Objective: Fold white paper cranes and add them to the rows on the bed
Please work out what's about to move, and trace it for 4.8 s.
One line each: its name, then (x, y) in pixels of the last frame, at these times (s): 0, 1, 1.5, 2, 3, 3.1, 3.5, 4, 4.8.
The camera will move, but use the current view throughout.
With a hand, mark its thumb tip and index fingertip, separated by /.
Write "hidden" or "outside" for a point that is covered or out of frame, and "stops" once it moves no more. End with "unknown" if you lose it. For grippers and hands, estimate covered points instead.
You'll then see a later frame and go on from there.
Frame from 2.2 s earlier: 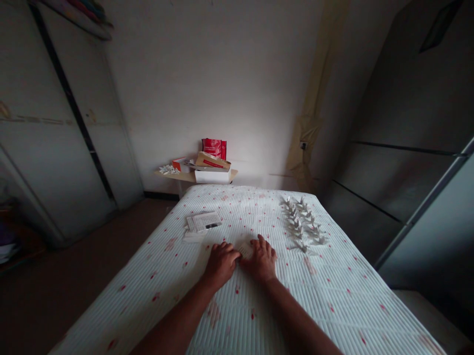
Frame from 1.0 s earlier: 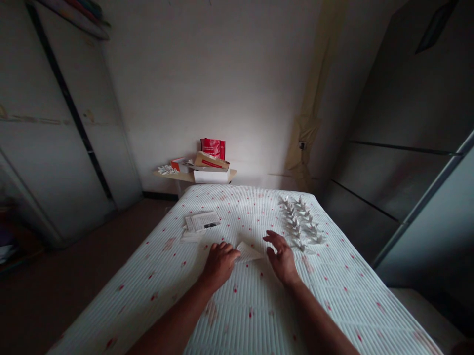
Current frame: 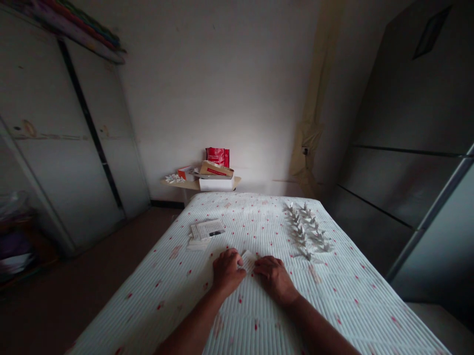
square white printed paper sheet: (249, 261) (245, 264) (246, 261) (244, 263) (249, 265) (248, 265) (247, 265) (249, 268) (249, 275)
left hand: (238, 271)/(239, 265) (220, 273)/(229, 266) (230, 262)/(235, 266) (228, 271)/(237, 261) (230, 270)/(236, 272) (230, 270)/(236, 272) (229, 269)/(237, 270) (230, 274)/(243, 276) (238, 288)/(236, 295)
right hand: (259, 272)/(252, 274) (260, 273)/(252, 274) (260, 273)/(251, 273) (259, 273)/(252, 274) (268, 284)/(254, 262) (266, 283)/(253, 265) (260, 276)/(255, 277) (256, 277)/(252, 281) (257, 280)/(258, 288)

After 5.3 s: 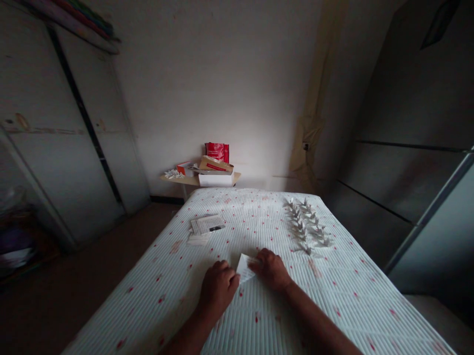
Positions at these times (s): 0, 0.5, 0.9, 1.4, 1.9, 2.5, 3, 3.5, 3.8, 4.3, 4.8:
left hand: (236, 274)/(233, 284) (237, 275)/(233, 284) (236, 277)/(233, 283) (233, 277)/(233, 282) (232, 275)/(233, 283) (232, 275)/(232, 283) (231, 275)/(232, 282) (241, 268)/(236, 267) (239, 268)/(238, 269) (246, 268)/(239, 270) (247, 266)/(244, 272)

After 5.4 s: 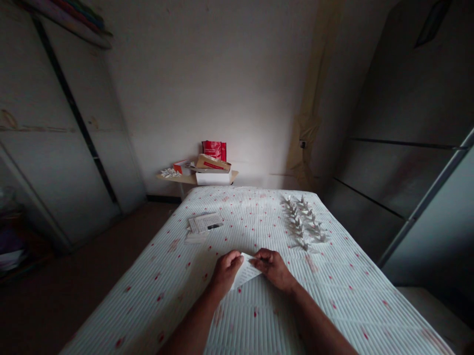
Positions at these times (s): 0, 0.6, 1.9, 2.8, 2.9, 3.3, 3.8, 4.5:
square white printed paper sheet: (247, 270) (253, 265) (249, 264) (255, 268) (257, 268) (248, 268) (248, 266) (245, 270)
left hand: (243, 257)/(240, 266) (246, 258)/(245, 262) (244, 293)/(251, 282) (243, 293)/(251, 281) (243, 294)/(251, 282) (236, 280)/(241, 280) (245, 277)/(240, 273) (223, 277)/(224, 274)
right hand: (252, 260)/(255, 267) (262, 267)/(262, 271) (255, 273)/(258, 269) (279, 273)/(272, 271) (280, 268)/(272, 264) (260, 275)/(254, 277) stops

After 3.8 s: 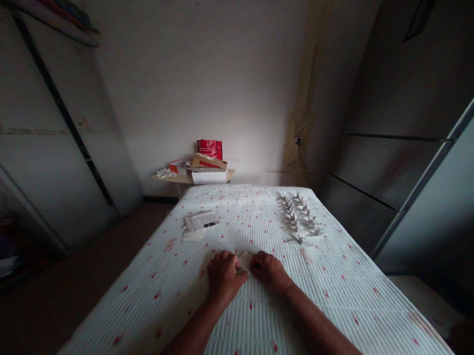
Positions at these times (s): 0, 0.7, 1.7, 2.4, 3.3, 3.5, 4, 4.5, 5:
left hand: (241, 273)/(237, 269) (220, 273)/(221, 271) (234, 273)/(236, 261) (235, 273)/(237, 257) (230, 280)/(243, 283) (224, 277)/(238, 277) (222, 279)/(235, 279) (227, 278)/(239, 284) (225, 269)/(235, 261)
right hand: (256, 269)/(251, 271) (256, 270)/(251, 272) (261, 267)/(256, 252) (259, 268)/(255, 246) (264, 280)/(251, 274) (266, 277)/(251, 264) (268, 285)/(251, 260) (263, 261)/(256, 251) (260, 254)/(263, 258)

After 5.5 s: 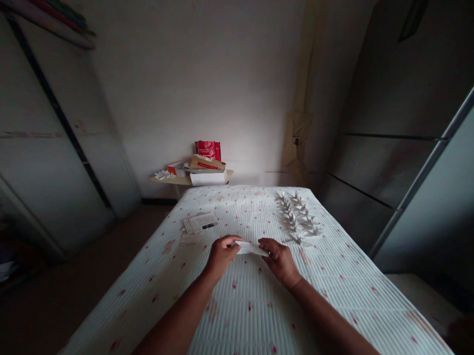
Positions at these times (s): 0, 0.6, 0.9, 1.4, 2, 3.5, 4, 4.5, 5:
square white printed paper sheet: (250, 248) (255, 276) (255, 278) (252, 270) (253, 266) (253, 264) (253, 264) (249, 262) (256, 262)
left hand: (238, 247)/(244, 242) (236, 283)/(251, 277) (239, 287)/(252, 284) (240, 279)/(242, 286) (241, 262)/(239, 268) (239, 265)/(237, 260) (240, 266)/(240, 266) (243, 270)/(241, 267) (242, 269)/(240, 267)
right hand: (267, 257)/(258, 246) (266, 277)/(262, 280) (267, 284)/(257, 278) (266, 276)/(261, 279) (266, 262)/(266, 267) (268, 260)/(268, 259) (267, 260)/(264, 260) (256, 271)/(257, 264) (277, 267)/(271, 263)

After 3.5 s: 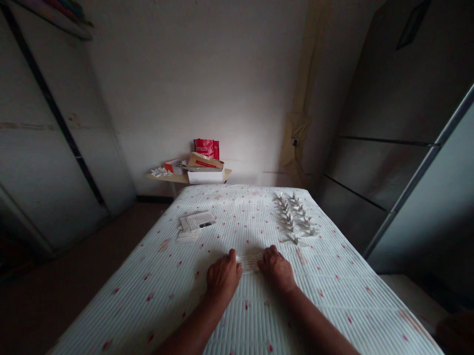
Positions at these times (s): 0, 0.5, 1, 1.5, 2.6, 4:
right hand: (265, 259)/(264, 258) (264, 260)/(261, 260) (252, 270)/(254, 264) (274, 266)/(268, 263) (259, 267)/(253, 269) (273, 263)/(264, 255)

